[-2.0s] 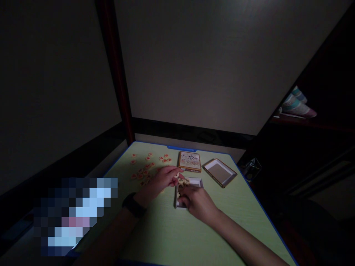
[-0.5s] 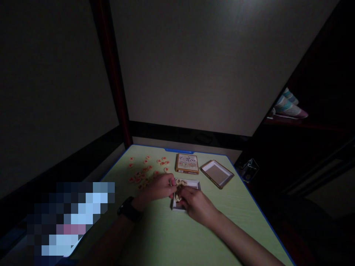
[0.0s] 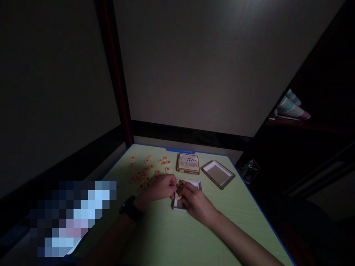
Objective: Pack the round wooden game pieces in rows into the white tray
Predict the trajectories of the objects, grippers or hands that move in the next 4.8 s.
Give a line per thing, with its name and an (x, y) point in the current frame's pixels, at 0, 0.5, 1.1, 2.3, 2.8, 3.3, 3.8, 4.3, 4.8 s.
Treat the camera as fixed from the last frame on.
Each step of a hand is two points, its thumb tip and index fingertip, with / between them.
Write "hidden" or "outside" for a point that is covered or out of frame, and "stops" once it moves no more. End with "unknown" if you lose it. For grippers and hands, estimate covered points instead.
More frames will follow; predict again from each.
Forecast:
round wooden piece with black character: hidden hidden hidden (153, 190) (155, 188) (156, 186) (189, 184) (196, 195) (187, 199)
left hand: (173, 189)/(175, 188) (173, 189)/(175, 190) (149, 163)/(151, 166) unknown
right hand: (183, 199)/(177, 198) (183, 199)/(177, 198) (190, 186)/(188, 188) (193, 182)/(190, 184) (193, 182)/(190, 184) (191, 184)/(189, 186) (188, 190)/(185, 183) (200, 199)/(192, 197) (190, 207)/(192, 203)

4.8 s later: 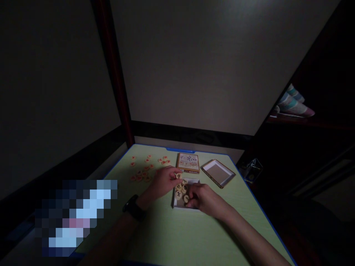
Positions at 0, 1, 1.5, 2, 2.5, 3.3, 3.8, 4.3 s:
round wooden piece with black character: (179, 176) (179, 177) (180, 179) (184, 194) (188, 194) (184, 195) stops
left hand: (180, 180)/(181, 173) (181, 181)/(182, 175) (180, 183)/(183, 177) (185, 198)/(189, 183) (179, 197)/(182, 192) (180, 198)/(179, 195) stops
right hand: (190, 205)/(191, 202) (185, 204)/(184, 201) (185, 201)/(184, 197) (188, 194)/(178, 191) (191, 197)/(186, 195) (183, 203)/(179, 192) (181, 202)/(179, 193) (183, 202)/(181, 194)

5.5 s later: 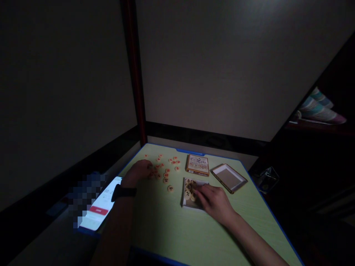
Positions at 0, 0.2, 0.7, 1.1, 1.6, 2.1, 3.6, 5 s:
round wooden piece with black character: hidden hidden hidden hidden (193, 188) (200, 204) (186, 202) (186, 202)
left hand: (151, 170)/(152, 172) (151, 171)/(152, 173) (152, 172)/(153, 172) (152, 170)/(151, 171) (170, 170)/(167, 172) (185, 197)/(184, 194) (185, 199)/(186, 194) (170, 174)/(170, 175)
right hand: (196, 191)/(195, 194) (194, 190)/(193, 192) (162, 181)/(163, 179) (156, 177)/(159, 173) (195, 192)/(190, 193) (207, 208)/(200, 206) (195, 202)/(194, 202) (192, 197)/(187, 195)

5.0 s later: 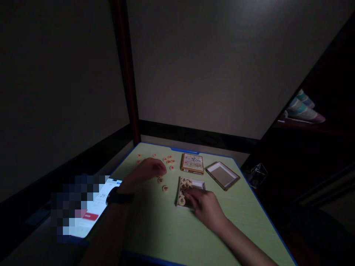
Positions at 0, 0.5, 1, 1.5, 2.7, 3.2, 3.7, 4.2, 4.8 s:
round wooden piece with black character: (165, 188) (165, 188) (165, 188) (165, 189) (196, 203) (193, 204) (188, 204) stops
round wooden piece with black character: hidden hidden hidden hidden (162, 180) (163, 181) (168, 184) (168, 183) (183, 185)
left hand: (164, 174)/(164, 175) (155, 170)/(151, 165) (156, 172)/(154, 168) (151, 164)/(153, 169) (160, 184)/(162, 182) (162, 183)/(162, 183) (167, 188)/(167, 187) (168, 187)/(167, 187) (185, 190)/(183, 186)
right hand: (187, 196)/(182, 195) (187, 194)/(184, 198) (169, 186)/(163, 184) (167, 189)/(161, 183) (205, 207)/(196, 207) (204, 209)/(192, 210) (202, 208)/(194, 209) (197, 207)/(196, 208) (192, 186)/(195, 185)

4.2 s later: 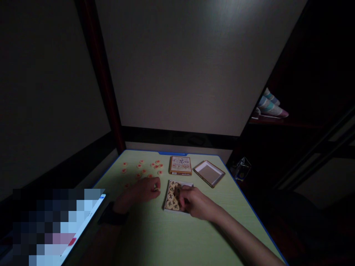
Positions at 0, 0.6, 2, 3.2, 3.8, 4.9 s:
round wooden piece with black character: (156, 188) (172, 189) (174, 198) (178, 198) stops
left hand: (156, 192)/(155, 193) (173, 193)/(172, 190) (167, 201)/(163, 200) (143, 173)/(142, 176) (127, 172)/(128, 176) (140, 172)/(143, 169)
right hand: (187, 208)/(185, 210) (179, 189)/(183, 187) (186, 206)/(183, 210) (187, 187)/(184, 190) (160, 173)/(160, 172) (162, 173)/(157, 176)

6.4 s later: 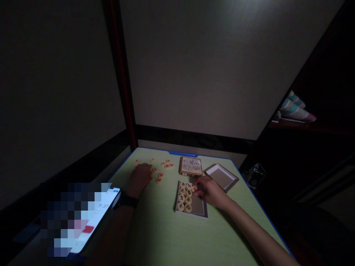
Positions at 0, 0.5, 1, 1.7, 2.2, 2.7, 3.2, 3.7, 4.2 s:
left hand: (147, 173)/(151, 170) (145, 172)/(148, 172) (152, 164)/(155, 162) (186, 182)/(186, 179) (184, 184)/(187, 185) (188, 192)/(186, 187) (187, 190)/(186, 187) stops
right hand: (196, 192)/(194, 188) (198, 193)/(194, 187) (198, 188)/(194, 180) (196, 188)/(192, 188) stops

